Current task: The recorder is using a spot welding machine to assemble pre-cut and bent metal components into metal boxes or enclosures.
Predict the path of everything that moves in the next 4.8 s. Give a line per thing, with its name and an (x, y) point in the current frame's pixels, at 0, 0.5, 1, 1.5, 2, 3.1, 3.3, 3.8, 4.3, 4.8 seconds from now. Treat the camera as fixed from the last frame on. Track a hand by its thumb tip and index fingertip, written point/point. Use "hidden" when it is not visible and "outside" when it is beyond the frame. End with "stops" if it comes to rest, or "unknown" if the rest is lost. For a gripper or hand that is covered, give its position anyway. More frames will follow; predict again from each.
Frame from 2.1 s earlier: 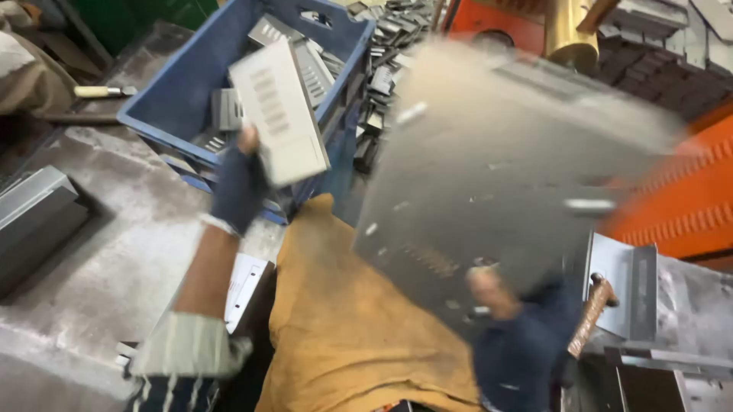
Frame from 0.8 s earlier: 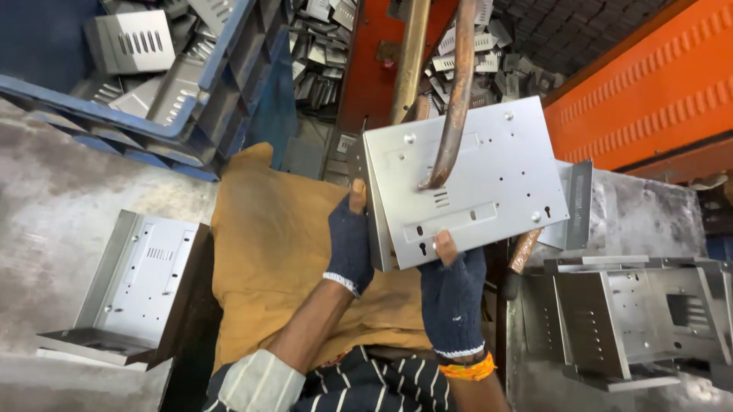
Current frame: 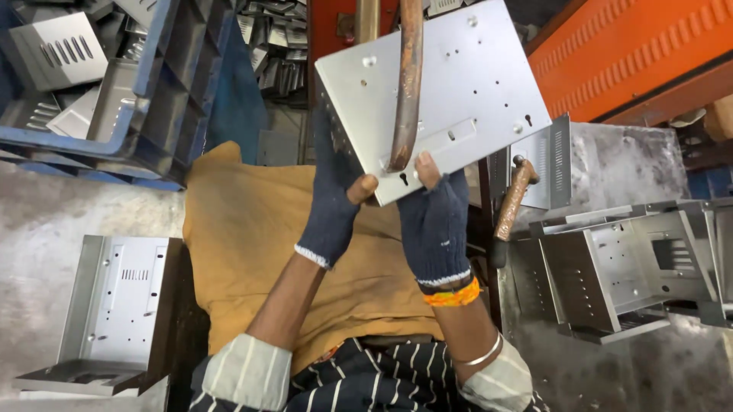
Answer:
bent metal chassis with holes: (433, 97) (435, 86) (446, 87) (437, 114) (453, 103) (439, 68) (428, 76) (408, 70) (372, 62) (418, 85)
small louvered metal panel: (341, 132) (345, 112) (350, 108) (374, 195) (411, 199) (438, 178) hidden hidden hidden (395, 180)
left hand: (378, 178)/(329, 111) (378, 158)/(326, 89) (381, 160)/(332, 84) (317, 138)/(310, 91) (359, 160)/(373, 142) (401, 173)/(382, 129) (391, 182)/(379, 144) (358, 178)/(332, 125) (308, 181)/(290, 136) (368, 157)/(321, 121)
right hand: (425, 159)/(426, 134) (425, 144)/(418, 132) (430, 146)/(436, 122) (458, 178)/(459, 143) (478, 147)/(479, 131) (488, 98)/(474, 79) (480, 98)/(467, 68) (457, 107)/(445, 81) (416, 111)/(409, 73) (460, 128)/(446, 114)

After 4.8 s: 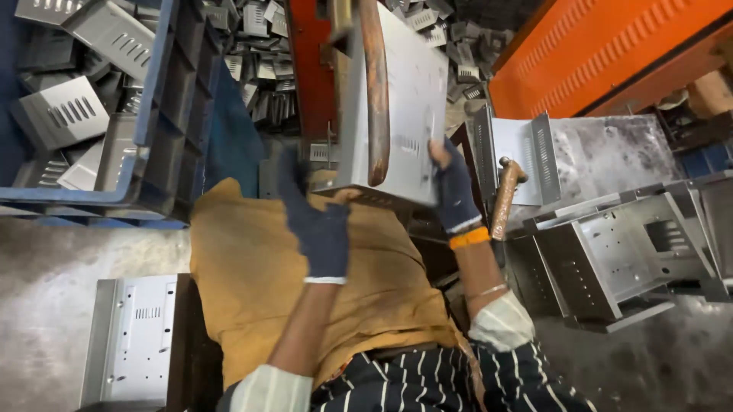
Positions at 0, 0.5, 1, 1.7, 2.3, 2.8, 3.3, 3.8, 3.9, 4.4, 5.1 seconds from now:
bent metal chassis with holes: (395, 109) (441, 151) (425, 146) (414, 219) (266, 178) (267, 149) (268, 146) (293, 149) (299, 175) (501, 277) (666, 275)
small louvered metal panel: (384, 199) (343, 176) (340, 178) (325, 235) (381, 195) (383, 179) (384, 171) (397, 186) (399, 204) (571, 270) (714, 326)
left hand: (352, 181)/(304, 153) (363, 187)/(333, 124) (364, 200)/(343, 128) (248, 218)/(280, 187) (350, 155)/(320, 167) (342, 161)/(325, 156) (338, 163)/(317, 161) (358, 153)/(342, 151) (354, 183)/(337, 187) (528, 280)/(507, 281) (598, 327)/(571, 312)
right hand: (438, 144)/(425, 132) (394, 152)/(399, 154) (390, 159)/(411, 171) (386, 192)/(402, 211) (380, 204)/(391, 140) (368, 202)/(391, 140) (376, 199)/(390, 149) (414, 191)/(420, 134) (393, 215)/(421, 147) (562, 227)/(559, 200) (724, 317)/(702, 322)

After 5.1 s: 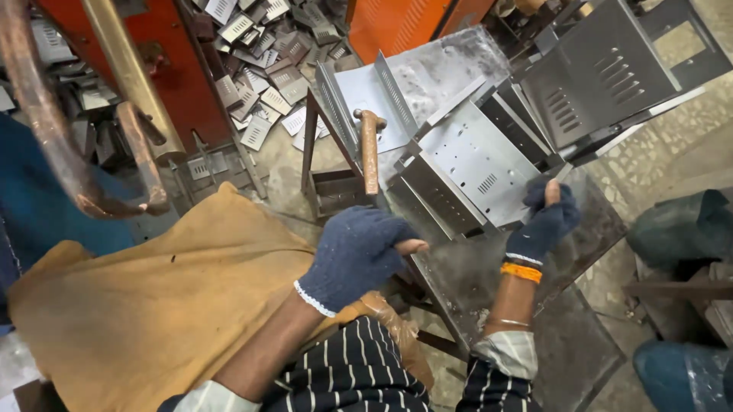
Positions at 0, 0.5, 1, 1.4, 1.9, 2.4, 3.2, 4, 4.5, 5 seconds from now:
bent metal chassis with holes: (481, 169) (444, 160) stops
bent metal chassis with holes: (17, 372) (17, 372) outside outside outside outside hidden (11, 197) (94, 187) (50, 179)
small louvered metal panel: outside outside outside outside outside outside outside (130, 238) (159, 226) (134, 221)
left hand: (424, 249)/(403, 243) (204, 247)/(209, 206) outside outside outside outside outside (142, 254)/(172, 242) (115, 227)/(162, 211) (156, 242)/(99, 200)
right hand: (554, 182)/(542, 193) (255, 216)/(267, 217) (52, 400)/outside outside (76, 269)/(100, 233) (78, 275)/(104, 246) (34, 230)/(63, 163) (218, 191)/(222, 166) (220, 220)/(232, 184) (216, 207)/(227, 166)

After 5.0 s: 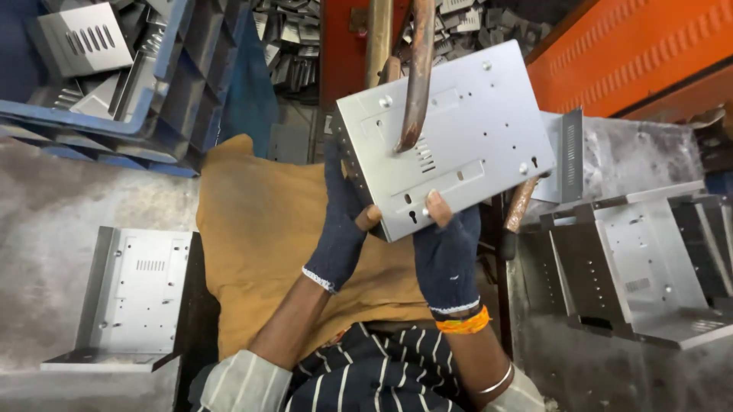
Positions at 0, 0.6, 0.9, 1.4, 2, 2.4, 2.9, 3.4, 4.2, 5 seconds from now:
bent metal chassis with holes: (447, 140) (433, 93) (435, 82) (441, 78) (443, 91) (461, 103) (466, 96) (465, 87) (447, 64) (397, 71)
small louvered metal panel: (353, 172) (344, 114) (349, 106) (348, 103) (365, 155) (425, 193) (427, 189) (429, 190) hidden hidden
left hand: (379, 203)/(333, 141) (378, 162)/(326, 101) (384, 147)/(327, 88) (386, 148)/(328, 88) (351, 139)/(316, 95) (367, 151)/(385, 124) (368, 152)/(384, 125) (366, 153)/(381, 133) (418, 170)/(377, 110) (343, 173)/(321, 111)
right hand: (437, 200)/(452, 168) (431, 144)/(438, 119) (431, 131)/(441, 103) (439, 141)/(442, 117) (452, 150)/(457, 121) (507, 142)/(491, 131) (500, 128)/(494, 105) (492, 127)/(493, 99) (487, 95)/(476, 70) (441, 98)/(443, 62)

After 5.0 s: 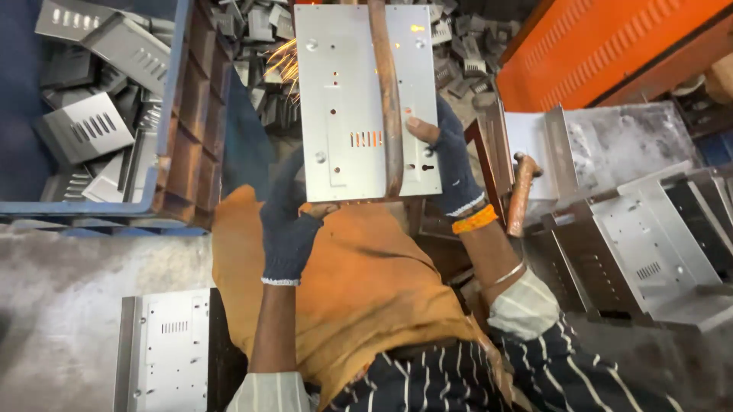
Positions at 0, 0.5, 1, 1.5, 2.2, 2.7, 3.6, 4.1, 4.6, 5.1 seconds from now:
bent metal chassis with holes: (369, 103) (372, 93) (421, 162) (463, 147) (461, 149) (416, 267) (437, 235) (432, 240) (425, 244) (456, 240)
small louvered metal panel: hidden (369, 189) (360, 168) (362, 176) (364, 162) (414, 242) (447, 215) (439, 224) (434, 230) (489, 218)
hammer with brown handle: (520, 197) (520, 197) (520, 197) (520, 197) (520, 197) (520, 197) (545, 171) (645, 274) (654, 321) (634, 292)
left hand: (334, 205)/(303, 151) (328, 178)/(297, 146) (369, 170)/(346, 125) (378, 196)/(357, 125) (338, 160)/(353, 106) (330, 249)/(351, 233) (390, 207)/(389, 231) (386, 214)/(389, 226) (376, 221)/(379, 230) (439, 199)/(423, 232)
right hand: (414, 121)/(411, 87) (429, 117)/(419, 98) (403, 149)/(417, 169) (401, 151)/(422, 165) (402, 145)/(421, 158) (492, 229)/(477, 230) (511, 192)/(538, 172) (575, 274)/(561, 264) (595, 307)/(556, 308) (539, 312)/(554, 272)

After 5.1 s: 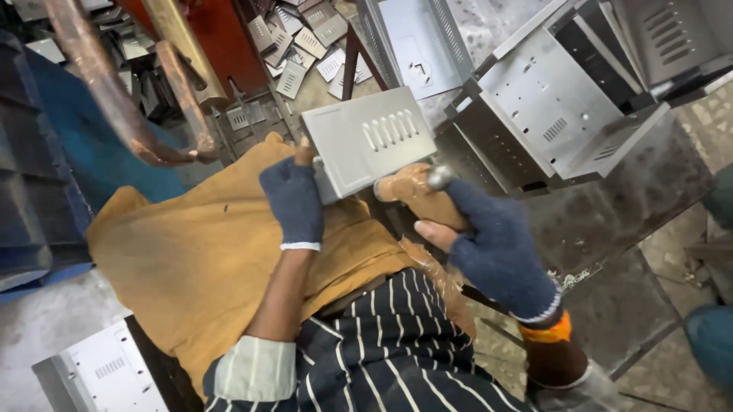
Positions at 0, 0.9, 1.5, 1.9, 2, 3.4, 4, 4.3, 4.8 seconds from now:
bent metal chassis with holes: (344, 177) (296, 181) (154, 203) (50, 148) (57, 145) (56, 128) (68, 123) (70, 126) (79, 132)
small louvered metal panel: (369, 140) (345, 162) (277, 167) (215, 141) (217, 138) (227, 141) (229, 141) (232, 145) (233, 151)
hammer with brown handle: (429, 200) (422, 82) (404, 80) stops
left hand: (305, 141)/(307, 182) (251, 170)/(261, 211) (181, 165)/(171, 194) (139, 99)/(118, 120) (154, 99)/(127, 121) (181, 116)/(150, 116) (179, 125)/(150, 118) (186, 129)/(158, 121) (197, 138)/(160, 133)
right hand: (421, 228)/(428, 180) (420, 94)/(427, 71) (284, 156)/(265, 115) (209, 170)/(205, 82) (207, 168)/(207, 84) (216, 165)/(208, 88) (222, 166)/(210, 93) (225, 173)/(217, 101) (246, 177)/(219, 104)

